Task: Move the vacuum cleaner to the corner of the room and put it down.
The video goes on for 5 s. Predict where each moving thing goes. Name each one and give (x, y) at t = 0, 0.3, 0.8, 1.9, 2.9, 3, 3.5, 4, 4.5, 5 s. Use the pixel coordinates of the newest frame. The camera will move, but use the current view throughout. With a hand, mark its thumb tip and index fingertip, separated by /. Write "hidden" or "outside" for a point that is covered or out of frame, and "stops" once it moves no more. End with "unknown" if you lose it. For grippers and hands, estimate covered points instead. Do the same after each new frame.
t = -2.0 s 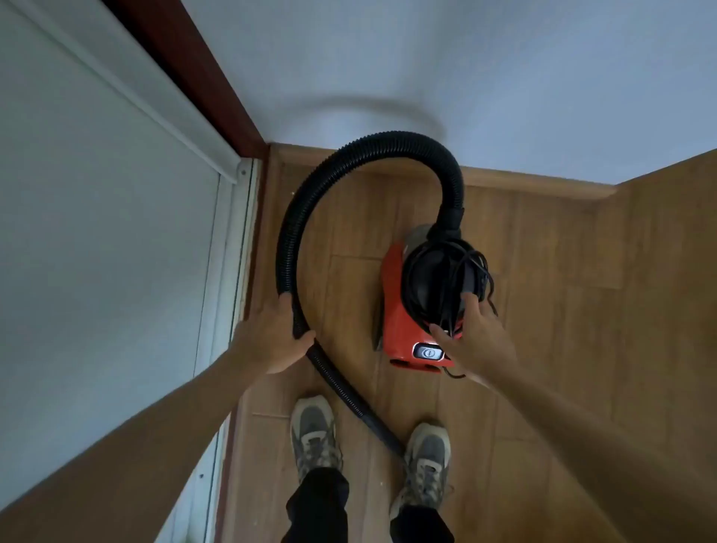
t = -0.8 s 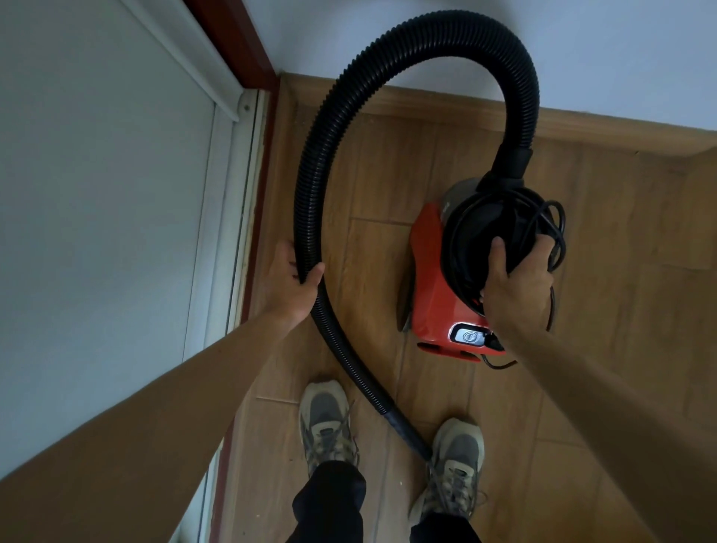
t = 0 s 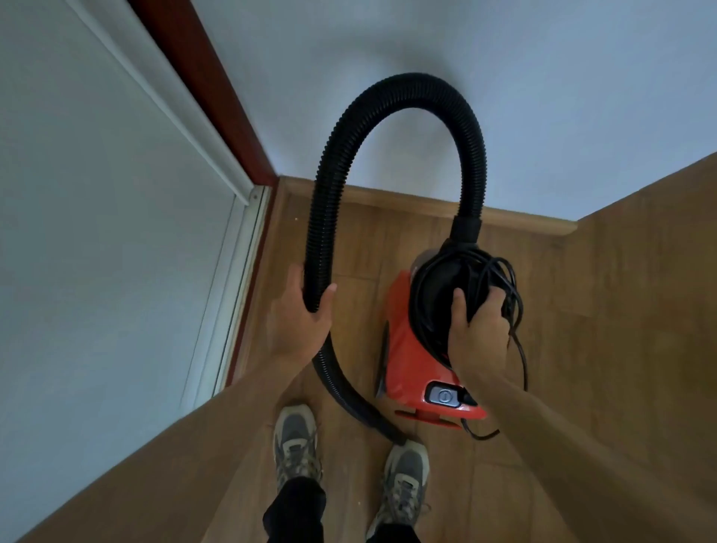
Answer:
red and black vacuum cleaner: (443, 334) (512, 345) outside hidden hidden hidden hidden hidden hidden hidden
black ribbed vacuum hose: (329, 185) (384, 134) (659, 20) hidden hidden hidden hidden hidden hidden hidden
black power plug with cord: (468, 397) (542, 423) outside hidden hidden hidden hidden hidden hidden hidden
left hand: (335, 284)/(321, 273) (377, 257)/(363, 241) (567, 217)/(546, 201) unknown
right hand: (461, 288)/(480, 285) (536, 284)/(552, 283) outside unknown

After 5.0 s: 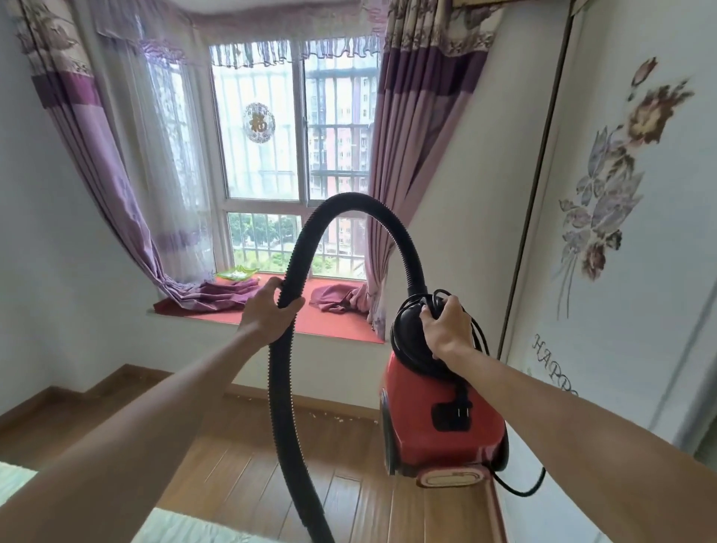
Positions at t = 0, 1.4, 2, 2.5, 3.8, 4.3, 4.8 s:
red and black vacuum cleaner: (439, 394) (377, 277) (315, 264) (259, 266) (177, 267) (196, 280) (215, 307)
black ribbed vacuum hose: (294, 282) (291, 234) (229, 231) (166, 243) (96, 247) (156, 254) (186, 277)
black power plug with cord: (462, 408) (390, 280) (325, 266) (269, 267) (187, 267) (201, 283) (215, 313)
left hand: (303, 296)/(289, 287) (299, 240)/(289, 237) (239, 237)/(229, 237) (175, 248)/(164, 249) (102, 253)/(91, 251) (156, 262)/(154, 261) (185, 284)/(184, 282)
right hand: (422, 304)/(436, 307) (364, 240)/(369, 242) (299, 234)/(305, 235) (239, 238)/(245, 239) (165, 244)/(172, 246) (200, 258)/(205, 260) (222, 288)/(227, 291)

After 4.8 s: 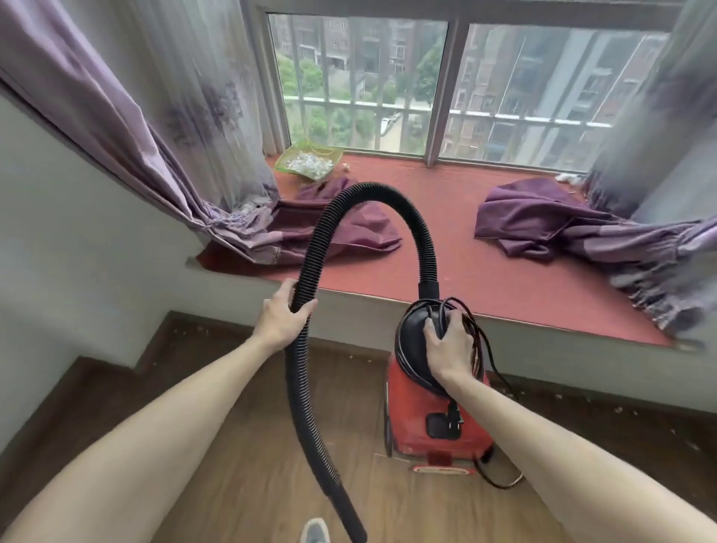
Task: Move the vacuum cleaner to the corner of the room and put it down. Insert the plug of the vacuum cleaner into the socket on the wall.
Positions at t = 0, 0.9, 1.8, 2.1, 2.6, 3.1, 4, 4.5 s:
red and black vacuum cleaner: (435, 386) (393, 494) (397, 499) (394, 505) (400, 503) (398, 504) hidden hidden
black ribbed vacuum hose: (309, 274) (341, 390) (352, 405) (348, 419) (347, 418) (341, 421) (378, 389) (378, 389)
black power plug with cord: (454, 418) (395, 511) (396, 510) (393, 513) (394, 521) (401, 530) hidden hidden
left hand: (316, 302)/(305, 289) (334, 423)/(329, 411) (340, 435)/(338, 424) (341, 452)/(338, 442) (343, 466)/(338, 460) (335, 459)/(327, 452) (357, 290)/(340, 250) (250, 184)/(224, 115)
right hand: (430, 319)/(438, 321) (399, 445)/(403, 448) (399, 461)/(401, 464) (394, 466)/(397, 470) (397, 478)/(398, 479) (393, 484)/(411, 484) (431, 305)/(445, 263) (371, 195)/(382, 117)

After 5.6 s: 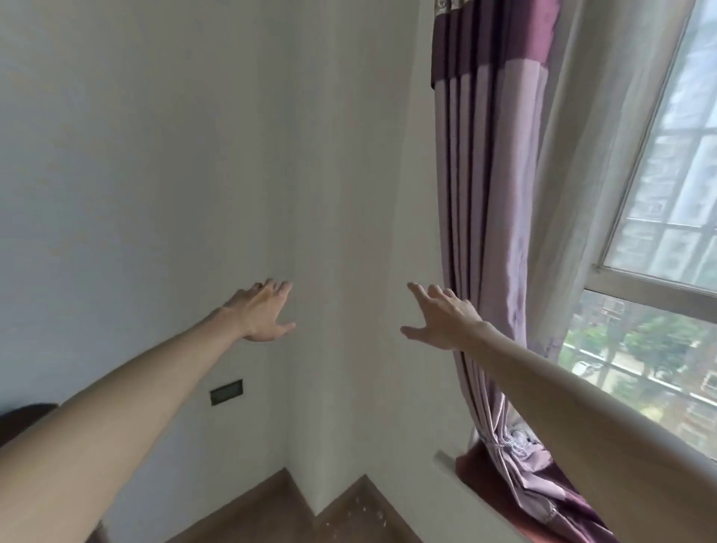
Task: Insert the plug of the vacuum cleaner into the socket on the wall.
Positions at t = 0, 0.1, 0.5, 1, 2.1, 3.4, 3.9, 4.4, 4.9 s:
left hand: (297, 324)/(287, 281) (277, 322)/(267, 282) (259, 328)/(250, 289) (392, 293)/(384, 262) outside outside outside outside outside
right hand: (400, 328)/(411, 281) (379, 321)/(390, 275) (338, 318)/(344, 276) (459, 298)/(467, 263) outside unknown

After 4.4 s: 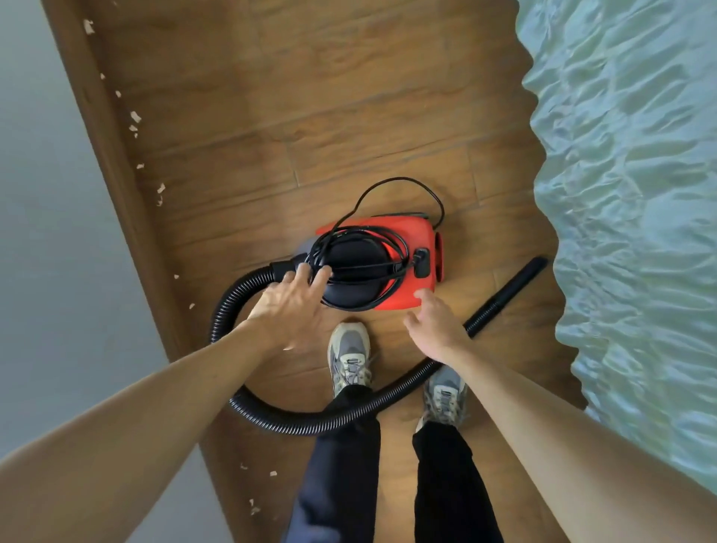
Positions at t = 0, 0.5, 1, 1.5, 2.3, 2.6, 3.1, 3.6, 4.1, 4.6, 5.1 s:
black power plug with cord: (420, 260) (421, 252) (475, 178) outside hidden hidden hidden hidden hidden hidden hidden
left hand: (317, 302)/(325, 262) (293, 281)/(308, 266) (321, 242)/(329, 226) (490, 112)/(477, 120) unknown
right hand: (406, 310)/(416, 293) (411, 252)/(413, 265) (458, 185)/(447, 189) outside unknown

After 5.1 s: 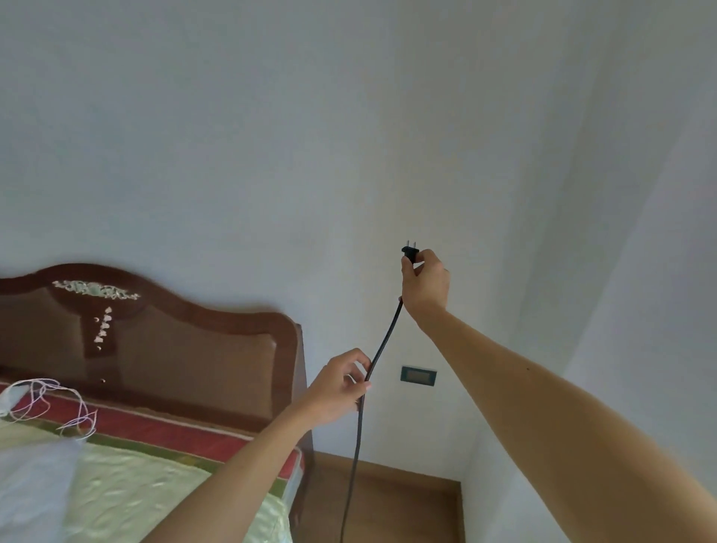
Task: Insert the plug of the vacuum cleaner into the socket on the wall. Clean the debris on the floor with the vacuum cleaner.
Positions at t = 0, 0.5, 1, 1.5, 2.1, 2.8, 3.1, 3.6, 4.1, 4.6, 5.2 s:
black power plug with cord: (411, 253) (447, 273) (457, 305) (435, 343) (413, 373) (413, 377) (414, 377) (413, 377) (414, 375) (413, 372) hidden
left hand: (369, 383)/(368, 375) (407, 376)/(408, 369) (410, 379)/(413, 372) (398, 409)/(400, 403) (399, 445)/(398, 437) (399, 450)/(398, 441) (400, 450)/(399, 439) (402, 448)/(402, 439) (403, 445)/(403, 439) (391, 421)/(385, 418) (327, 348)/(314, 332)
right hand: (408, 258)/(409, 262) (446, 276)/(447, 281) (452, 306)/(453, 310) (432, 345)/(434, 349) (411, 378)/(414, 380) (411, 383)/(412, 386) (412, 382)/(413, 386) (411, 381)/(413, 384) (412, 379)/(414, 382) (405, 390)/(414, 381) (350, 350)/(352, 332)

